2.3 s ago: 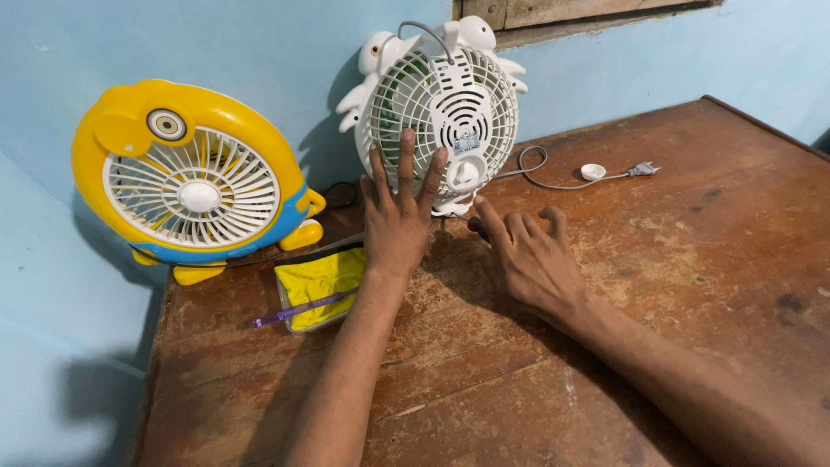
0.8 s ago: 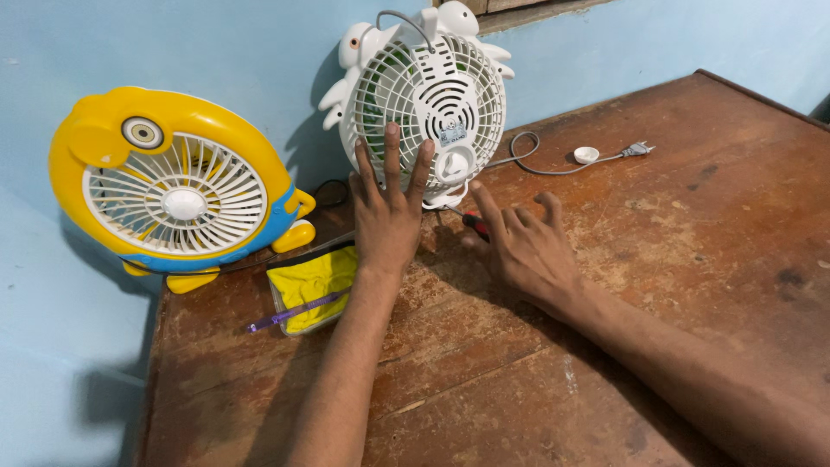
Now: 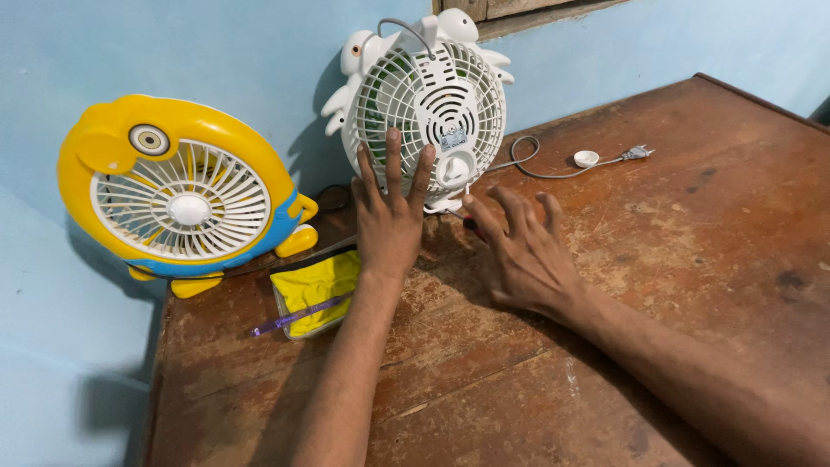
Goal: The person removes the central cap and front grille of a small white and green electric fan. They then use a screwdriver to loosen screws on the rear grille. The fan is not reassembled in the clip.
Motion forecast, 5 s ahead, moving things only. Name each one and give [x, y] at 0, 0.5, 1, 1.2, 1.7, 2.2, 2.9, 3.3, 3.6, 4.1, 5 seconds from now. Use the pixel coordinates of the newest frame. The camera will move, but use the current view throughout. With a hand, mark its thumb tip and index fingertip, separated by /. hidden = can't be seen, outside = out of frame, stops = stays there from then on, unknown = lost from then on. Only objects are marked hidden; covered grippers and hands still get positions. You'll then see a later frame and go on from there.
screwdriver with red and black handle: [472, 224] [470, 224] [529, 191] [575, 135] [568, 91] [558, 64] [539, 69] [526, 68] stops
left hand: [411, 195]/[425, 153] [413, 196]/[426, 153] [423, 199]/[428, 147] [444, 195]/[430, 136] [479, 136]/[452, 55] stops
right hand: [482, 251]/[471, 197] [468, 246]/[471, 197] [547, 203]/[553, 185] [596, 151]/[614, 136] [582, 102]/[600, 80] [562, 72]/[579, 61] [543, 67]/[562, 73] [528, 66]/[543, 55] [534, 81]/[537, 52] [524, 65]/[532, 31] [540, 60]/[537, 9]

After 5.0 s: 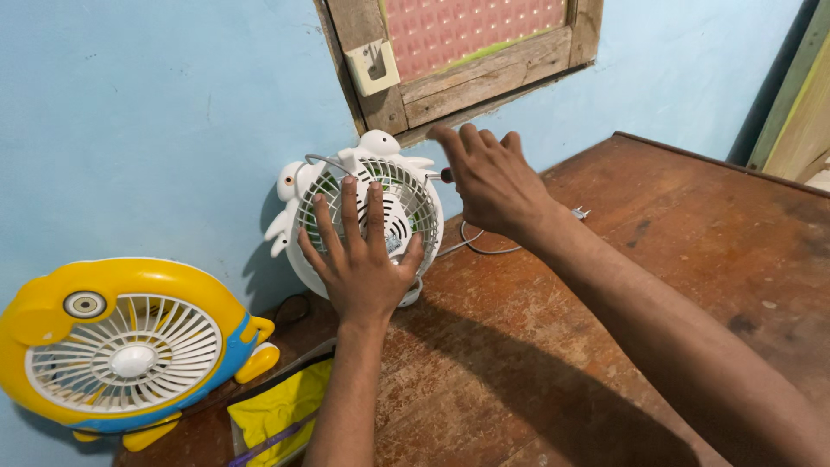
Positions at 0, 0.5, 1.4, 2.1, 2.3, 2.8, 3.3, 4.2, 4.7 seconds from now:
screwdriver with red and black handle: [446, 175] [441, 174] [446, 172] [447, 172] [451, 175] [455, 174] [455, 174] [458, 175] [457, 148]
left hand: [417, 236]/[376, 184] [415, 236]/[375, 184] [418, 233]/[374, 184] [414, 234]/[376, 184] [418, 234]/[376, 184] [420, 233]/[376, 183] [418, 233]/[374, 185] [428, 250]/[374, 187] [429, 252]/[366, 187]
right hand: [455, 169]/[440, 131] [444, 171]/[450, 137] [459, 169]/[440, 134] [458, 173]/[445, 142] [444, 185]/[454, 141] [452, 171]/[455, 133] [457, 173]/[470, 150] [467, 181]/[464, 145] [466, 162]/[471, 141]

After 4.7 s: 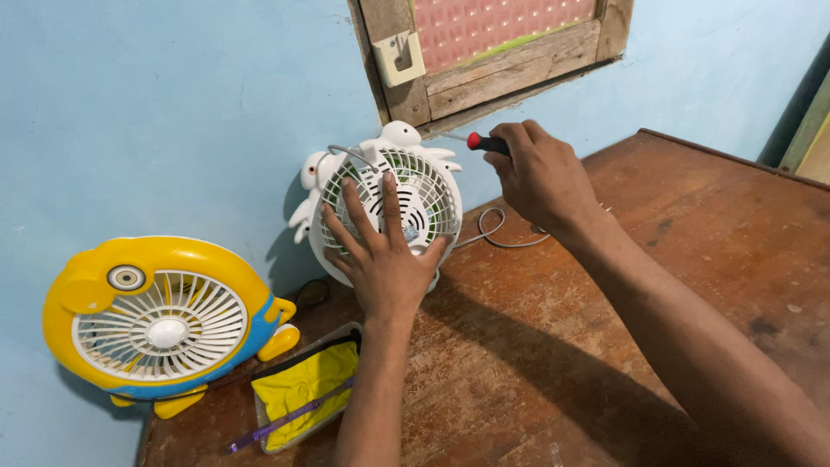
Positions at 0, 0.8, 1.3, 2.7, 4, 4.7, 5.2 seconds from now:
screwdriver with red and black handle: [482, 143] [435, 137] [424, 130] [413, 132] stops
right hand: [491, 157]/[497, 137] [435, 148]/[450, 137] [428, 115]/[450, 117] [420, 128]/[436, 84] [410, 114]/[424, 51] [424, 120]/[438, 95] [425, 127]/[423, 71]

